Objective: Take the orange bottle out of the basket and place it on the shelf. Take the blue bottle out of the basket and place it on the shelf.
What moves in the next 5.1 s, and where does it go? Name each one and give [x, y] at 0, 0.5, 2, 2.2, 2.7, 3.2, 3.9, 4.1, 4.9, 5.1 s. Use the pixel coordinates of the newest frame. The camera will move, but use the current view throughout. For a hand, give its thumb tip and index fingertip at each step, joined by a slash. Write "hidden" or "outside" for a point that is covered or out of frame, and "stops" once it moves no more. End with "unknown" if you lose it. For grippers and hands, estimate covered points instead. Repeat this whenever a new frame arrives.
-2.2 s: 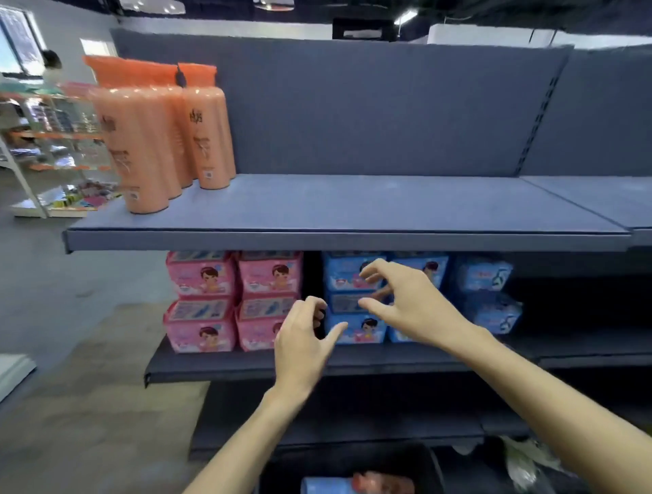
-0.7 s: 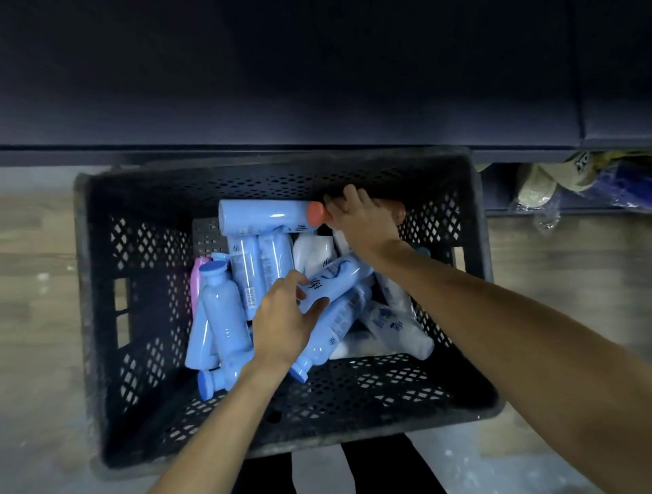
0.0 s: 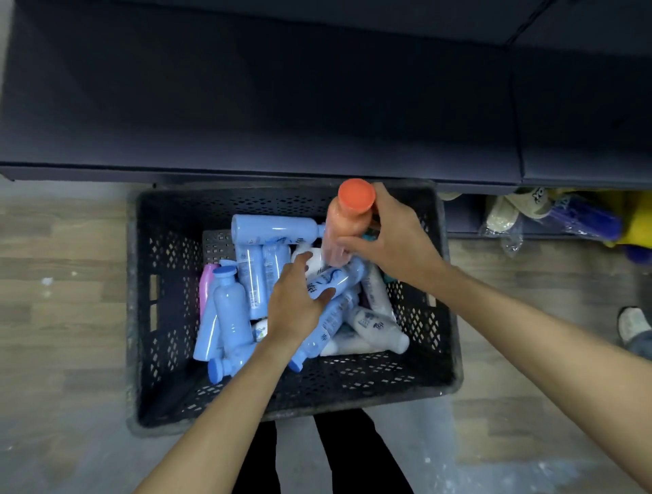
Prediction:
left hand: [336, 287]/[315, 253] [334, 144]/outside unknown

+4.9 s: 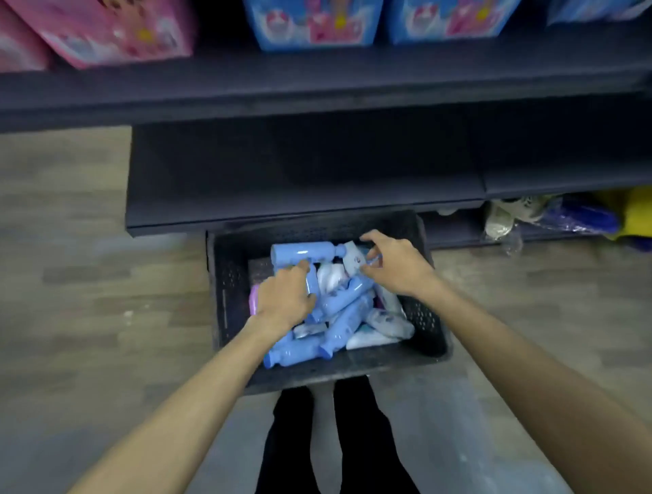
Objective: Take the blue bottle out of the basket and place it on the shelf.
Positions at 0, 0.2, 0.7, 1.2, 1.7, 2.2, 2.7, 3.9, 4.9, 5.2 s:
light blue bottle: [343, 296] [343, 296] [332, 299] [315, 274] [307, 280] [257, 240] hidden hidden hidden hidden
left hand: [313, 293]/[307, 268] [317, 310]/[311, 294] [316, 330]/[310, 319] [329, 324]/[321, 320] [318, 307]/[305, 306] [282, 290]/[269, 257] unknown
right hand: [362, 270]/[360, 242] [359, 297]/[351, 272] [341, 299]/[327, 294] [321, 290]/[317, 264] [291, 297]/[306, 261] [227, 263]/[233, 211] unknown

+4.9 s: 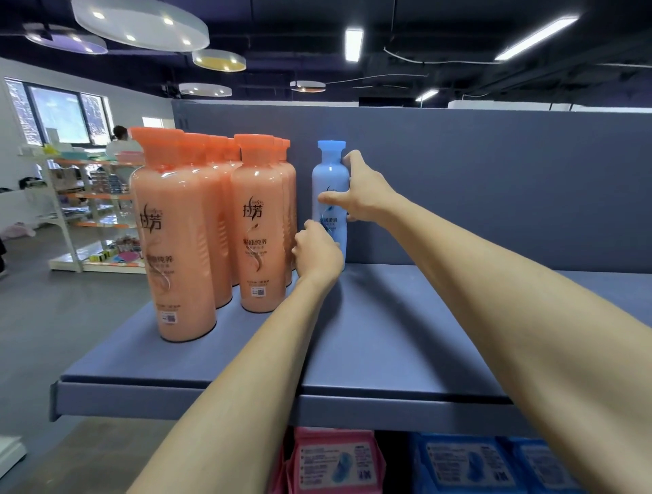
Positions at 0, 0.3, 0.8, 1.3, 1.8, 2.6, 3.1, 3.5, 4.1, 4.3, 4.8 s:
light blue bottle: [330, 206] [329, 202] [321, 219] stops
left hand: [332, 242]/[314, 235] [344, 244]/[321, 240] [398, 228]/[347, 204] [531, 362]/[432, 294] outside outside outside outside outside outside outside
right hand: [321, 197]/[341, 172] [321, 197]/[355, 162] [369, 181]/[390, 139] [566, 316]/[545, 256] outside outside outside outside outside outside outside

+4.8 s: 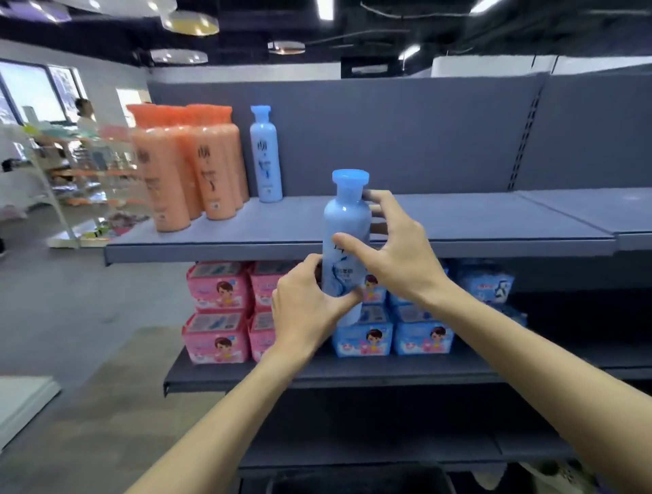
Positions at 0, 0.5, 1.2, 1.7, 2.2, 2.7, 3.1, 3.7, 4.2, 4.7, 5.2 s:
light blue bottle: [346, 247] [272, 156] [255, 164] [257, 158] [256, 154] [245, 156] stops
left hand: [365, 283]/[335, 273] [296, 199]/[264, 188] [274, 191]/[249, 185] [271, 183]/[250, 174] [270, 182]/[252, 174] [263, 204]/[241, 191] [261, 229]/[240, 214] [325, 395]/[308, 381] outside outside outside
right hand: [338, 236]/[354, 199] [261, 143]/[278, 109] [247, 151]/[263, 131] [250, 147]/[264, 129] [252, 148]/[266, 130] [260, 167]/[272, 152] [275, 202]/[285, 187] [328, 390]/[335, 375] outside outside outside

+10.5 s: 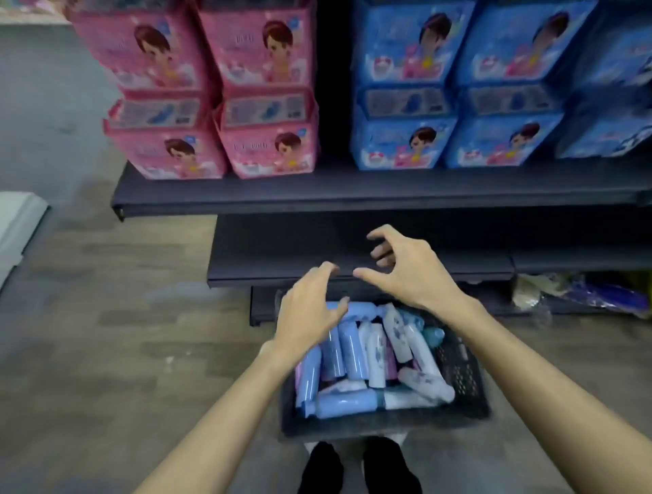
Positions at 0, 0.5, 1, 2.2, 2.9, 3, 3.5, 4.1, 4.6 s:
light blue bottle: [354, 311] [354, 311] [350, 307] [346, 302] [328, 130] [305, 2] hidden outside outside
left hand: [347, 298]/[336, 272] [343, 381]/[335, 368] [335, 342]/[332, 326] [337, 329]/[326, 315] [351, 211]/[318, 170] [347, 139]/[297, 73] unknown
right hand: [353, 275]/[367, 242] [359, 364]/[364, 341] [360, 311]/[374, 312] [339, 309]/[355, 293] [320, 171]/[350, 66] [293, 58]/outside unknown

